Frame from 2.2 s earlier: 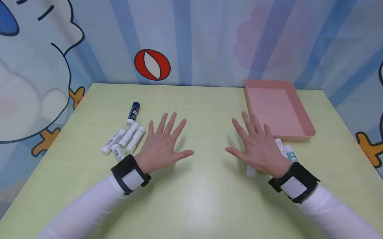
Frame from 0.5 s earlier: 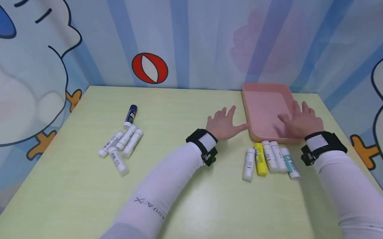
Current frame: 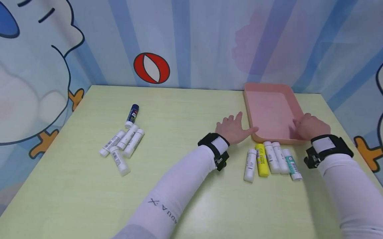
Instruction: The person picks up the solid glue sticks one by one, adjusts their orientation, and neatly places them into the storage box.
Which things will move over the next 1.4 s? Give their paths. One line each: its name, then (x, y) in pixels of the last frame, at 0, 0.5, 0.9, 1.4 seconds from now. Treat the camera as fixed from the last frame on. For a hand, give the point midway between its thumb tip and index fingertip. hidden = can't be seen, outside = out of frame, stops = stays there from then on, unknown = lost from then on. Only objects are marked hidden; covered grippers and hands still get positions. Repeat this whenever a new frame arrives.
pink plastic tray: (275, 114) (268, 113) (265, 112) (254, 111)
left hand: (244, 120) (242, 119) (236, 122) (225, 127)
right hand: (294, 122) (287, 123) (283, 124) (272, 124)

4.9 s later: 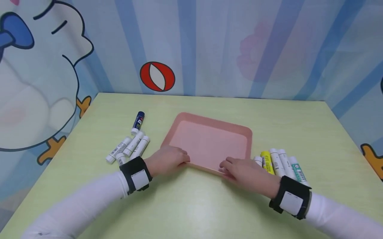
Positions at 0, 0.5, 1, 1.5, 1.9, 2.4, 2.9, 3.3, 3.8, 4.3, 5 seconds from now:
left hand: (186, 160) (191, 165) (194, 169) (194, 169) (190, 151) (170, 135) (171, 139) stops
right hand: (219, 169) (227, 170) (230, 169) (231, 168) (232, 168) (231, 169) (231, 169) (231, 169) (242, 157) (282, 147) (289, 161)

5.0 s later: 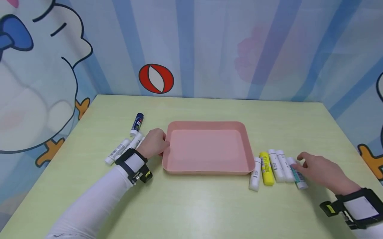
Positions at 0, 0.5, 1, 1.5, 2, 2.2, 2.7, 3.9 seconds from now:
white glue stick with teal label: (297, 173) (300, 172) (300, 172) (297, 152) (259, 135) (243, 135) (215, 140) (178, 147)
right hand: (288, 161) (288, 162) (287, 162) (283, 145) (249, 131) (235, 130) (208, 135) (176, 138)

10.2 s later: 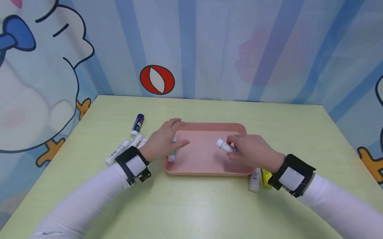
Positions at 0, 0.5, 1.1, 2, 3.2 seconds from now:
white glue stick: (230, 148) (217, 154) (215, 156) (210, 134) (222, 138)
left hand: (187, 131) (206, 147) (207, 154) (202, 140) (177, 138)
right hand: (226, 149) (215, 153) (213, 156) (219, 128) (226, 129)

